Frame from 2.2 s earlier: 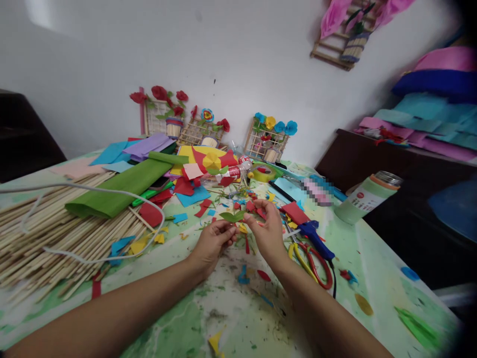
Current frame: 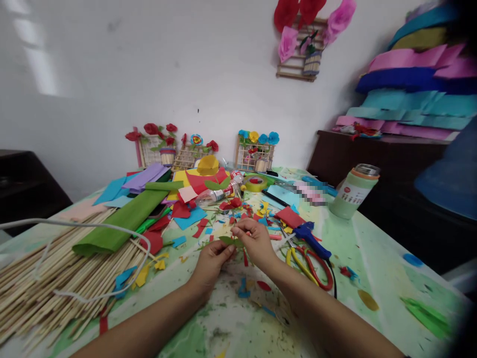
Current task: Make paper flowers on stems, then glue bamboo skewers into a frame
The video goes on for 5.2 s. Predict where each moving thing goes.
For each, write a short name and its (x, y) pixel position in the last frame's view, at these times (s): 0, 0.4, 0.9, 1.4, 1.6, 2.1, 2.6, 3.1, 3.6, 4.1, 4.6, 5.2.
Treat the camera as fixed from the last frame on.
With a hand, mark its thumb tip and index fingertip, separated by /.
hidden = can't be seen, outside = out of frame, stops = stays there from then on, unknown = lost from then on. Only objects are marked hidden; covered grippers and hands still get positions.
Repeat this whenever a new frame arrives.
yellow and red paper flower stem: (225, 206) (231, 199) (224, 211) (225, 216) (230, 214) (236, 220) (238, 206) (238, 205) (245, 218) (252, 213) (251, 212) (249, 218)
left hand: (236, 246)/(234, 253) (241, 251)/(241, 246) (209, 214)/(209, 207) (218, 190)/(217, 185) (228, 192)/(227, 189) (229, 206)/(232, 209) (229, 196)/(227, 188) (238, 205)/(237, 199) (242, 214)/(244, 212) (247, 217)/(249, 215) (249, 214)/(243, 199) (249, 222)/(252, 215)
right hand: (234, 228)/(233, 234) (241, 220)/(241, 227) (233, 230)/(234, 236) (232, 238)/(232, 244) (233, 235)/(233, 240) (237, 230)/(236, 234) (243, 225)/(241, 229) (242, 225)/(240, 231) (241, 225)/(239, 226) (253, 218)/(246, 219) (257, 216)/(252, 226) (252, 220)/(245, 225)

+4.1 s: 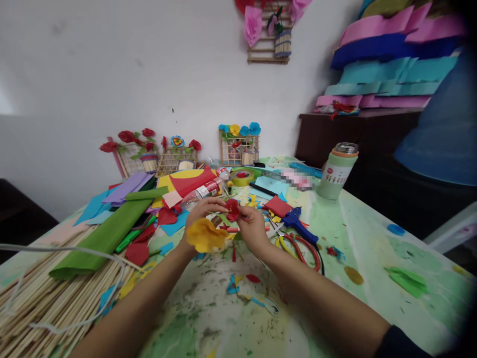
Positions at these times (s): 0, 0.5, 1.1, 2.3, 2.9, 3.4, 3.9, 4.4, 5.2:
yellow and red paper flower stem: (232, 210) (231, 209) (229, 215) (231, 214) (227, 217) (227, 219) (228, 220) (227, 217) (223, 217)
left hand: (225, 215)/(227, 213) (227, 212)/(221, 197) (228, 220)/(231, 212) unknown
right hand: (234, 214)/(227, 217) (237, 212)/(233, 223) (233, 216)/(228, 223) (237, 219)/(235, 229) (237, 218)/(237, 233) (239, 222)/(239, 233) (235, 223)/(232, 232) (232, 223)/(229, 232) (231, 222)/(232, 220)

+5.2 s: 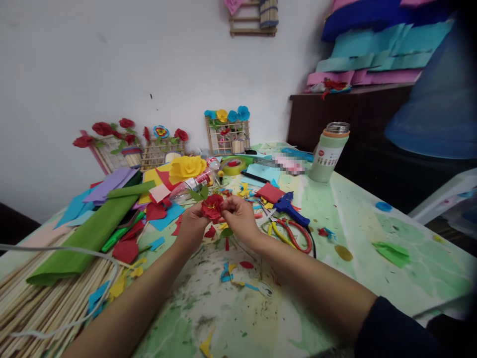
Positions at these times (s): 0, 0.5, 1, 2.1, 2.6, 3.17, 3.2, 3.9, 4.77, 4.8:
yellow and red paper flower stem: (212, 207) (196, 208) (182, 203) (177, 200) (183, 204) (202, 222) (203, 222) (199, 223) (178, 217) (179, 218)
blue hot glue gun: (289, 208) (289, 208) (289, 208) (309, 208) (307, 207) (322, 211) stops
red and yellow scissors: (280, 226) (280, 226) (280, 226) (280, 226) (280, 226) (280, 226) (280, 226) (274, 227) (260, 205) (259, 207)
left hand: (220, 213)/(221, 207) (205, 214)/(204, 211) (193, 209)/(188, 206) (190, 204)/(184, 200) (193, 207)/(188, 204) (210, 229)/(207, 226) (210, 229)/(207, 225) (208, 231)/(210, 220) (185, 213)/(191, 211) (187, 214)/(192, 211)
right hand: (221, 211)/(222, 209) (260, 199)/(263, 200) (305, 184)/(306, 188) (312, 212)/(311, 211) (313, 215)/(311, 211) (307, 221)/(304, 217) (301, 226)/(298, 222) (292, 240)/(287, 227) (251, 214)/(254, 193) (249, 218)/(251, 195)

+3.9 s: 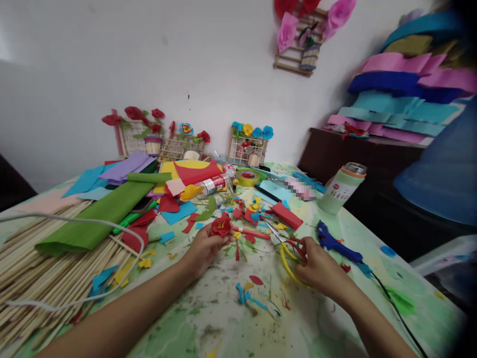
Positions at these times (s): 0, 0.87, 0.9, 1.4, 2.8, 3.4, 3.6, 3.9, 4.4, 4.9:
yellow and red paper flower stem: (221, 227) (214, 217) (215, 219) (221, 228) (224, 230) (225, 229) (225, 229) (224, 230) (221, 232) (224, 227)
red and yellow scissors: (289, 248) (286, 225) (285, 226) (258, 250) (259, 252) (261, 251) (261, 251) (262, 251) (261, 252) (269, 242)
left hand: (230, 238)/(232, 227) (224, 216)/(225, 214) (225, 217)/(225, 215) (232, 221)/(227, 219) (234, 227)/(233, 223) (235, 229)/(233, 231) (235, 229)/(232, 231) (235, 230)/(230, 230) (233, 231)/(228, 233) (229, 232)/(231, 226)
right hand: (304, 265)/(299, 251) (276, 231)/(279, 211) (274, 234)/(277, 212) (253, 260)/(256, 232) (255, 261)/(256, 250) (258, 261)/(259, 253) (259, 261)/(258, 253) (259, 262)/(256, 250) (259, 263)/(257, 253) (272, 250)/(271, 242)

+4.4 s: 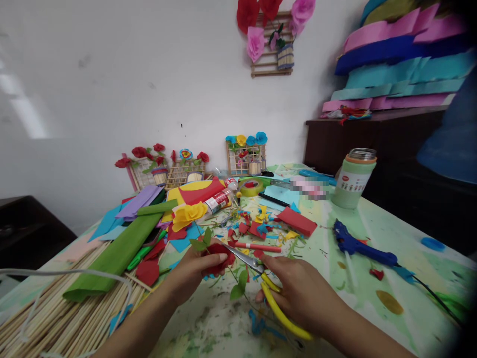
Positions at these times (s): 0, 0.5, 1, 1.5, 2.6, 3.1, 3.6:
yellow and red paper flower stem: (217, 258) (221, 251) (221, 242) (218, 238) (202, 229) (204, 232) (211, 236)
red and yellow scissors: (265, 272) (276, 258) (280, 249) (287, 254) stops
left hand: (229, 255)/(225, 257) (226, 256)/(229, 248) (226, 258)/(232, 237) (219, 243)/(218, 232) (205, 238)/(203, 219) (211, 237)/(213, 228) (206, 244)/(211, 248)
right hand: (263, 286)/(262, 273) (280, 266)/(279, 257) (288, 258)/(282, 246) (231, 290)/(231, 285) (227, 284)/(231, 286) (218, 286)/(221, 301) (226, 282)/(227, 293)

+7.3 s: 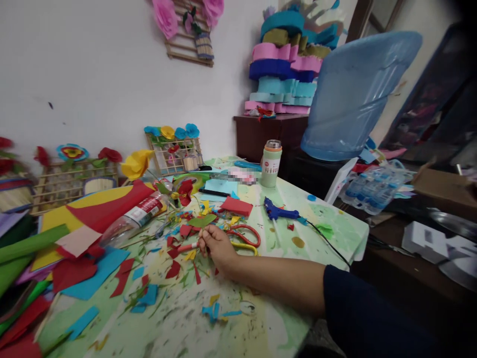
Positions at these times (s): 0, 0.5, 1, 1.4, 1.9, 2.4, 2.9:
yellow and red paper flower stem: (185, 193) (184, 192) (190, 190) (183, 199) (173, 205) (171, 207) (168, 211)
right hand: (201, 230)/(202, 237) (201, 230)/(201, 236) (203, 228)/(204, 236) (195, 234)/(201, 244) (189, 241)/(196, 249) (191, 242)/(196, 250) (190, 247)/(193, 255)

